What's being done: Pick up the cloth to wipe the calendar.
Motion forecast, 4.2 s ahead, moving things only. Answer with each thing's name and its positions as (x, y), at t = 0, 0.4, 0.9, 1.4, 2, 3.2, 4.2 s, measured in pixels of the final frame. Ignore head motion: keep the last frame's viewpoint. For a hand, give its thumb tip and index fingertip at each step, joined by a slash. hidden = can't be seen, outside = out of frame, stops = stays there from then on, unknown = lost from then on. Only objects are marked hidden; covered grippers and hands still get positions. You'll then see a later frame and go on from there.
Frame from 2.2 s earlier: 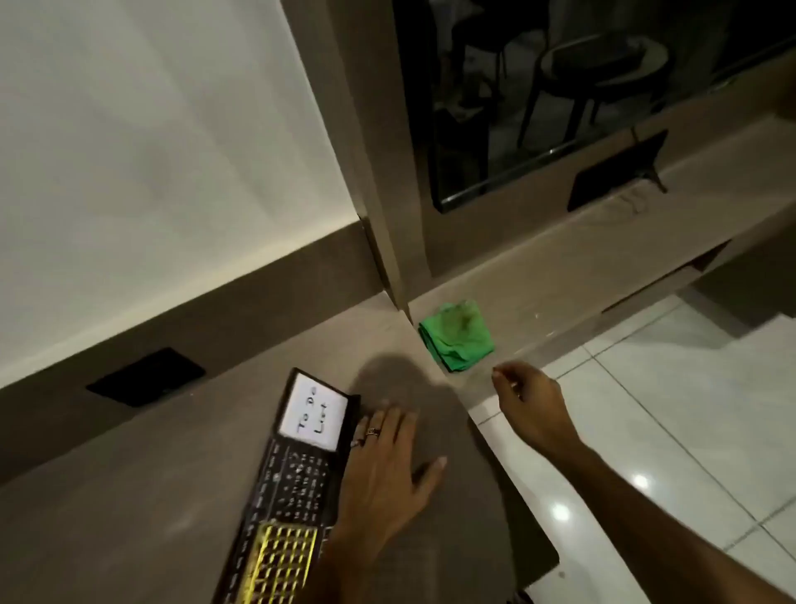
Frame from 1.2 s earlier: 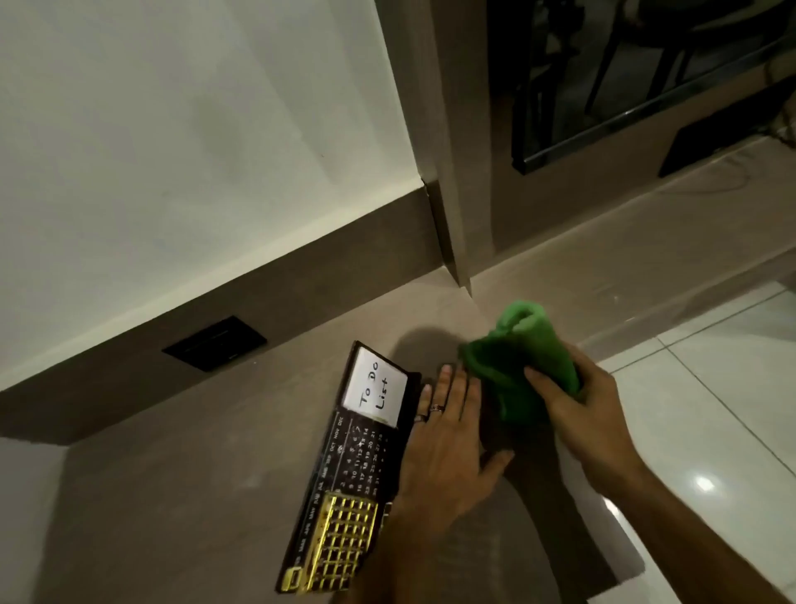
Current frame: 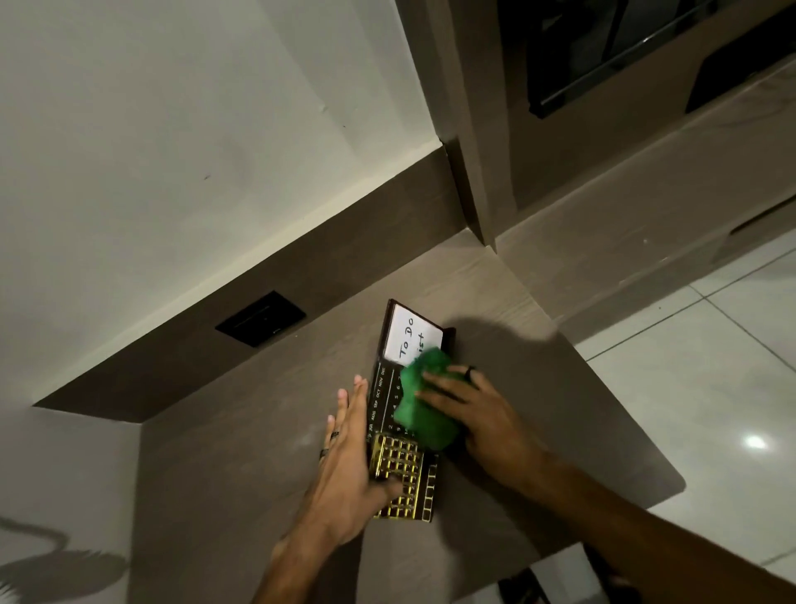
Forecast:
green cloth: (429, 399) (434, 405) (429, 420) (453, 345) (436, 467) (442, 386) (437, 417)
left hand: (402, 479)/(356, 376) (402, 482)/(360, 377) (409, 481)/(360, 375) (403, 480)/(356, 376) (407, 478)/(361, 373) (405, 480)/(351, 378) (389, 499)/(355, 399)
right hand: (459, 425)/(420, 388) (467, 429)/(435, 380) (457, 454)/(424, 420) (467, 353)/(449, 336) (448, 482)/(428, 477) (464, 367)/(438, 351) (437, 430)/(426, 401)

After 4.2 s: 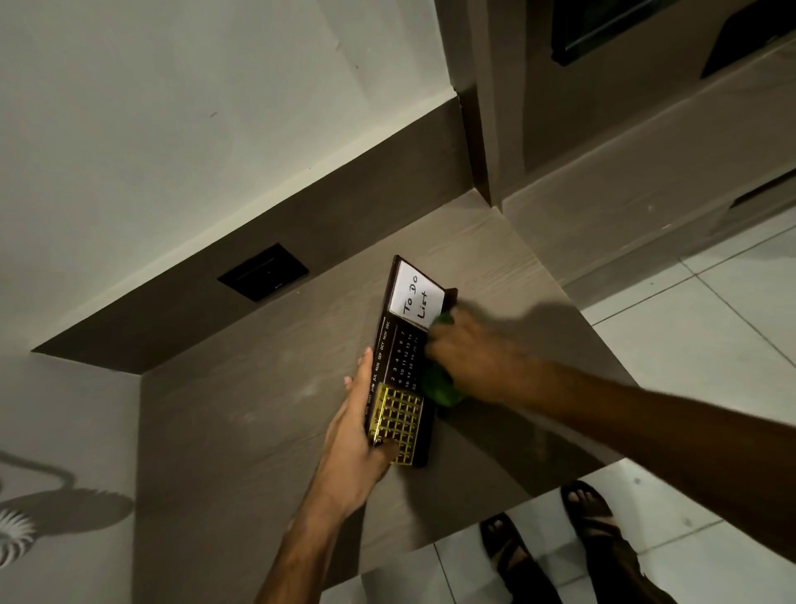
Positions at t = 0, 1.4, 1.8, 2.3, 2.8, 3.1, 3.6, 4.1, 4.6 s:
green cloth: (442, 367) (458, 348) (414, 386) (408, 385) (404, 401) (409, 390) (406, 372) (394, 367) (429, 283)
left hand: (395, 440)/(365, 344) (399, 441)/(364, 346) (400, 450)/(375, 353) (406, 441)/(388, 356) (401, 461)/(407, 426) (404, 464)/(407, 427) (400, 452)/(405, 435) (403, 453)/(409, 434) (397, 452)/(367, 369)
right hand: (441, 379)/(431, 353) (496, 368)/(460, 339) (449, 422)/(404, 379) (418, 433)/(380, 419) (407, 456)/(374, 440) (409, 440)/(378, 421) (412, 416)/(380, 402) (393, 417)/(368, 404) (454, 301)/(433, 255)

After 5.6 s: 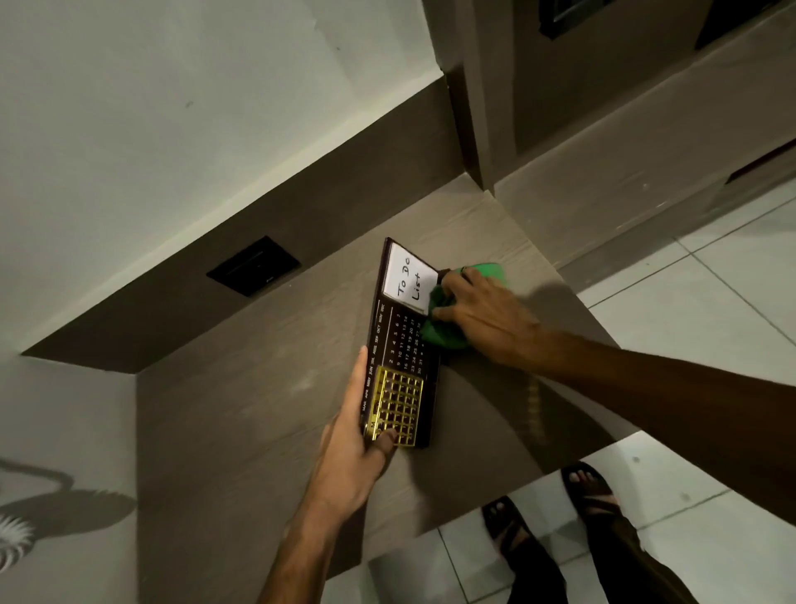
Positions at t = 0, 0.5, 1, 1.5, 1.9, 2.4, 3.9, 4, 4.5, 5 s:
green cloth: (458, 308) (463, 337) (431, 438) (445, 364) (473, 250) (443, 345) (439, 267) (438, 265) (442, 267) (439, 307)
right hand: (448, 338)/(432, 313) (455, 376)/(449, 361) (447, 417)/(413, 421) (439, 353)/(446, 322) (480, 255)/(497, 240) (470, 352)/(434, 343) (460, 270)/(438, 254) (466, 269)/(443, 254) (473, 269)/(439, 250) (457, 294)/(425, 282)

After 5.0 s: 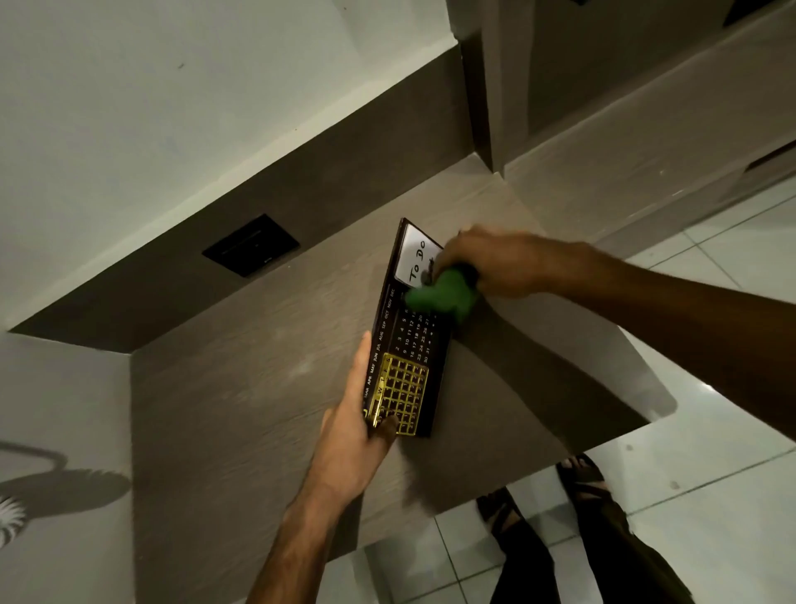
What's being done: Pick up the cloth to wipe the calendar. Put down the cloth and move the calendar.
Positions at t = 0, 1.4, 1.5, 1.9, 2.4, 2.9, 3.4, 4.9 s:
green cloth: (444, 294) (443, 271) (429, 368) (450, 250) (451, 423) (601, 203) (571, 197) (556, 193)
brown and gold desk calendar with to-do list: (409, 330) (411, 326) (408, 329) (409, 328) (410, 328) (405, 335) (405, 335) (364, 358)
left hand: (393, 426)/(362, 340) (394, 422)/(366, 334) (392, 427)/(363, 338) (392, 425)/(362, 338) (416, 415)/(361, 326) (571, 311)/(516, 252) (565, 332)/(517, 280) (352, 445)/(297, 367)
right hand: (464, 282)/(431, 268) (460, 281)/(446, 258) (446, 362)/(426, 348) (465, 245)/(452, 235) (466, 434)/(433, 393) (603, 212)/(590, 196) (577, 259)/(558, 204) (445, 346)/(433, 276)

